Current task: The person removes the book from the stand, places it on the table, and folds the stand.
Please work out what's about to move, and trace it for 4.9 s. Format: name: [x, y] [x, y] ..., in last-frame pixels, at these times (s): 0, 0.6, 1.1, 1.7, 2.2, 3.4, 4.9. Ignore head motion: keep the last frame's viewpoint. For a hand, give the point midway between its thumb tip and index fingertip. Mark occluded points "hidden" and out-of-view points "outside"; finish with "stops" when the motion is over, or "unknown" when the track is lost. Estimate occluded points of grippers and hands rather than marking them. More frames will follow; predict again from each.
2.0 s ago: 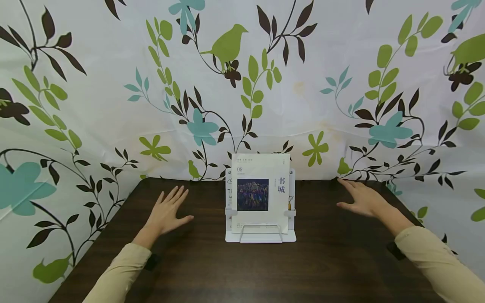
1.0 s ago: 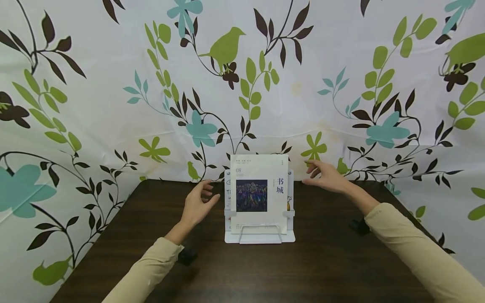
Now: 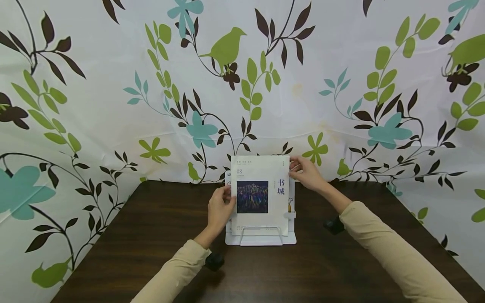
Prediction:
white book with dark cover picture: [260, 196] [260, 196] [260, 196] [260, 196] [261, 197] [261, 185] [300, 197]
left hand: [230, 194] [228, 197] [229, 198] [229, 199] [229, 199] [229, 186] [270, 195]
right hand: [289, 166] [289, 167] [289, 176] [287, 191] [287, 195] [288, 182] [327, 187]

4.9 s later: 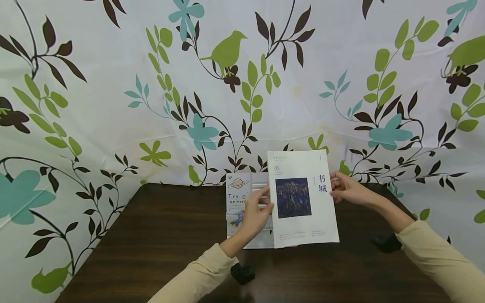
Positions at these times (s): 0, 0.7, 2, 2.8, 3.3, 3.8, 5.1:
white book with dark cover picture: [302, 199] [333, 229] [345, 243] [345, 244] [345, 245] [345, 246] [341, 250]
left hand: [271, 197] [303, 230] [315, 243] [316, 246] [318, 251] [318, 254] [266, 210]
right hand: [328, 189] [355, 219] [365, 235] unknown

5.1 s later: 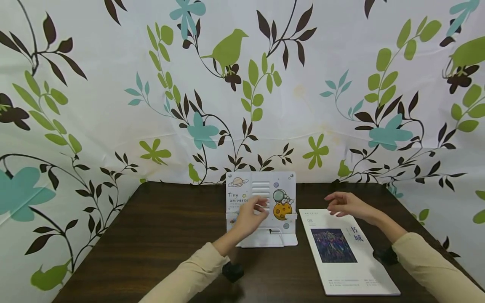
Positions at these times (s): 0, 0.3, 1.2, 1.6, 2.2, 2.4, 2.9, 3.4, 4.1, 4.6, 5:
white folding book stand with space cartoons: [261, 209] [261, 209] [261, 209] [261, 208] [261, 210] [261, 212] [261, 216] stops
left hand: [266, 209] [226, 196] [225, 204] [224, 204] [225, 212] [226, 217] [231, 228] [234, 232] [230, 193] [228, 200] [227, 202]
right hand: [328, 206] [308, 202] [295, 203] [295, 203] [294, 199] [292, 198] [287, 194] [287, 194] [284, 234] [276, 238] [273, 238]

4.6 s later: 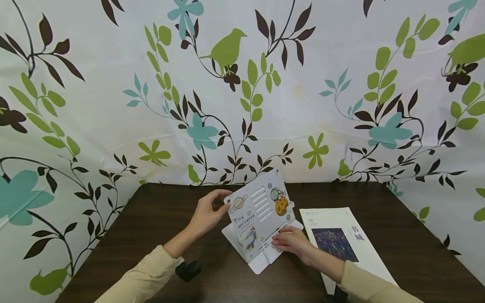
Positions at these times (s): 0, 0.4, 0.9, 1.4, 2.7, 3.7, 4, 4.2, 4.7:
left hand: [228, 201] [227, 203] [229, 208] [236, 219] [256, 230] [242, 237] [243, 239] [244, 242] [245, 244]
right hand: [277, 239] [274, 238] [274, 238] [278, 235] [282, 227] [266, 232] stops

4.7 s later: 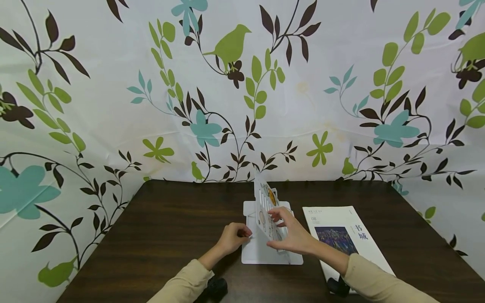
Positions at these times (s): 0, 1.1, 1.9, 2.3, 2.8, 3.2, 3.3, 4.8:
white folding book stand with space cartoons: [269, 224] [276, 227] [276, 227] [275, 226] [265, 222] [263, 221] [261, 221] [258, 230]
left hand: [248, 241] [249, 241] [251, 241] [252, 226] [250, 206] [244, 215] [242, 216] [220, 249]
right hand: [266, 231] [283, 227] [283, 227] [278, 228] [263, 233] [260, 235] [261, 236] [269, 256]

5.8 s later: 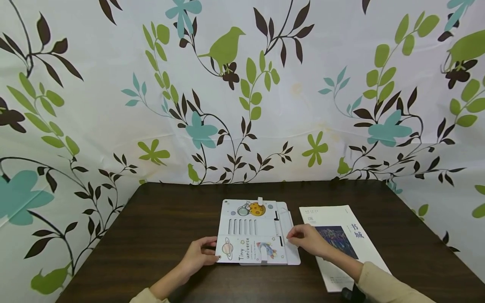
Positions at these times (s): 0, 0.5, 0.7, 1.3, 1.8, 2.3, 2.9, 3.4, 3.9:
right hand: [287, 243] [287, 244] [287, 245] [283, 247] [272, 246] [262, 263] [260, 257] [265, 225] [266, 207]

